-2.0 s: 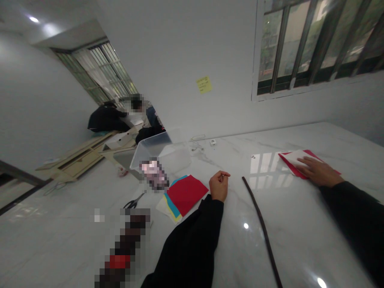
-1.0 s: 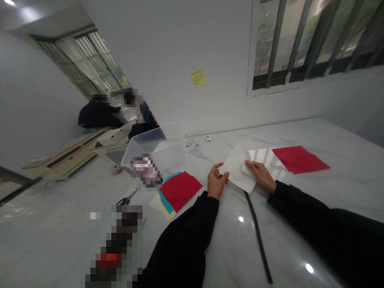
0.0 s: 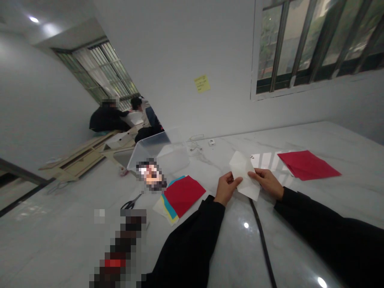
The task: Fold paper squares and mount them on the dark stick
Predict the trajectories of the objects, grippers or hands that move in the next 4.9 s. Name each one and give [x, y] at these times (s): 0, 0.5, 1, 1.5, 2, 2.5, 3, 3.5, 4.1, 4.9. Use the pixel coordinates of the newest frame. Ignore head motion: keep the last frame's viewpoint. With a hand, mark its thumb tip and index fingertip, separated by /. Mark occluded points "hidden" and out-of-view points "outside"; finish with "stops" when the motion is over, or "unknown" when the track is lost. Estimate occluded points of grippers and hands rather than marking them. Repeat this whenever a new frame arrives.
left hand: [243, 178]/[241, 173] [245, 175]/[245, 174] [246, 175]/[245, 176] [246, 175]/[245, 176] [246, 175]/[245, 175] [247, 175]/[246, 175] [247, 175]/[246, 177] [245, 174]/[245, 176] [246, 174]/[245, 176] [241, 170]/[241, 175]

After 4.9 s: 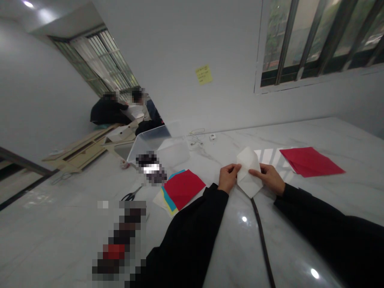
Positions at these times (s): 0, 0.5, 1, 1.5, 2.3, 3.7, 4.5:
white paper square: [248, 171] [250, 168] [249, 169] [248, 172] [246, 171] [248, 172] [252, 164]
left hand: [242, 165]/[242, 170] [245, 168]/[243, 171] [249, 172]/[248, 172] [249, 174]/[247, 171] [247, 171]/[246, 170] [250, 174]/[247, 172] [253, 176]/[250, 172]
right hand: [250, 170]/[247, 169] [252, 167]/[249, 166] [250, 170]/[247, 169] [255, 162]/[251, 163] [253, 165]/[249, 172] [249, 171]/[247, 173] [253, 166]/[251, 167]

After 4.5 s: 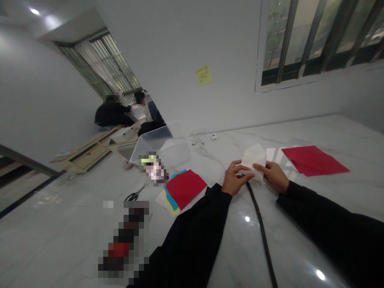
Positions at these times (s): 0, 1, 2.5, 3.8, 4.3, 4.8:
white paper square: [254, 163] [246, 169] [252, 169] [250, 168] [248, 170] [247, 171]
left hand: [254, 175]/[252, 171] [246, 169]/[240, 160] [250, 172]/[248, 170] stops
right hand: [254, 166]/[252, 166] [250, 169]/[250, 173] [253, 166]/[253, 164] [269, 153]/[254, 158] [257, 164]/[251, 167] [250, 171]/[247, 172]

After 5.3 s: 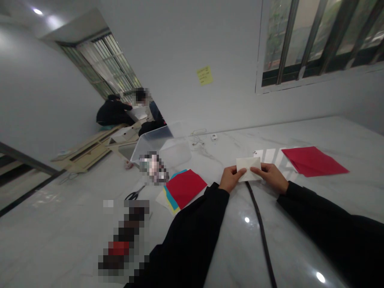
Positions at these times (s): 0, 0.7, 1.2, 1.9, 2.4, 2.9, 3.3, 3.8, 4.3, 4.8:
white paper square: [248, 169] [247, 168] [242, 163] [248, 162] [262, 184] [261, 177] [260, 176] [260, 176] [259, 185] [247, 166]
left hand: [247, 169]/[247, 169] [245, 167]/[246, 169] [239, 164]/[240, 163] [240, 163]/[240, 165] [254, 177]/[251, 174] [247, 169]/[243, 171] [248, 169]/[242, 172] [252, 174]/[248, 170] [251, 176]/[249, 174] [239, 164]/[236, 163]
right hand: [252, 169]/[248, 169] [253, 167]/[250, 159] [253, 164]/[252, 177] [268, 154]/[254, 160] [253, 170]/[253, 173] [256, 161]/[258, 166] [256, 161]/[257, 165] [256, 161]/[258, 165] [250, 171]/[254, 176] [253, 166]/[254, 169]

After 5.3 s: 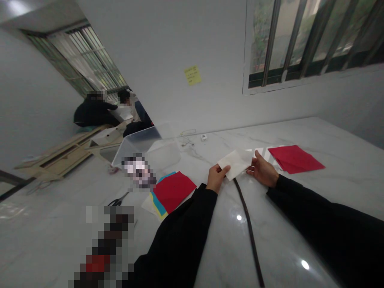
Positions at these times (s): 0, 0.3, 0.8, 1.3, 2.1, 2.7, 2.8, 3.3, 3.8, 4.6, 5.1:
white paper square: [235, 164] [234, 168] [235, 170] [229, 168] [229, 168] [229, 167] [229, 166] [230, 165] [226, 166] [231, 165] [234, 168]
left hand: [230, 167]/[229, 163] [231, 167]/[230, 163] [235, 170]/[234, 170] [231, 168]/[230, 166] [233, 170]/[230, 166] [232, 170]/[229, 164] [232, 170]/[229, 164] [231, 170]/[228, 163] [231, 169]/[228, 163] [231, 167]/[230, 164] [234, 170]/[233, 168]
right hand: [252, 152]/[242, 159] [241, 166]/[238, 169] [239, 169]/[237, 171] [236, 173]/[240, 180] [239, 169]/[239, 172] [241, 164]/[240, 174] [241, 164]/[241, 173] [243, 164]/[243, 171] [243, 164]/[241, 166] [239, 167]/[239, 172] [238, 169]/[237, 171]

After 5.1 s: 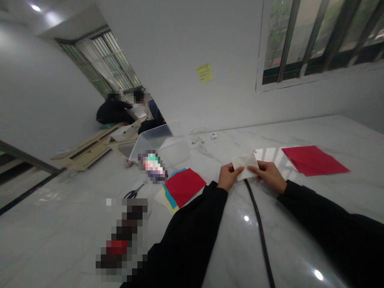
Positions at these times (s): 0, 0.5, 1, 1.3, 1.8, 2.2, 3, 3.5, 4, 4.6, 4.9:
white paper square: [245, 166] [245, 167] [245, 169] [245, 169] [245, 169] [245, 168] [245, 170] [248, 174] [248, 174] [240, 167] [240, 166]
left hand: [245, 168]/[243, 166] [245, 168]/[244, 168] [246, 169]/[244, 168] [246, 169]/[244, 168] [246, 169]/[245, 168] [246, 168]/[244, 167] [246, 170]/[244, 167] [250, 175]/[247, 173] [249, 175]/[247, 172] [242, 167]/[241, 165] [240, 165]/[240, 164]
right hand: [249, 167]/[248, 169] [248, 168]/[247, 168] [250, 167]/[251, 172] [250, 167]/[252, 171] [251, 167]/[253, 172] [250, 167]/[252, 172] [251, 167]/[251, 173] [253, 165]/[251, 171] [255, 163]/[251, 167] [250, 169]/[254, 179] [250, 168]/[249, 178]

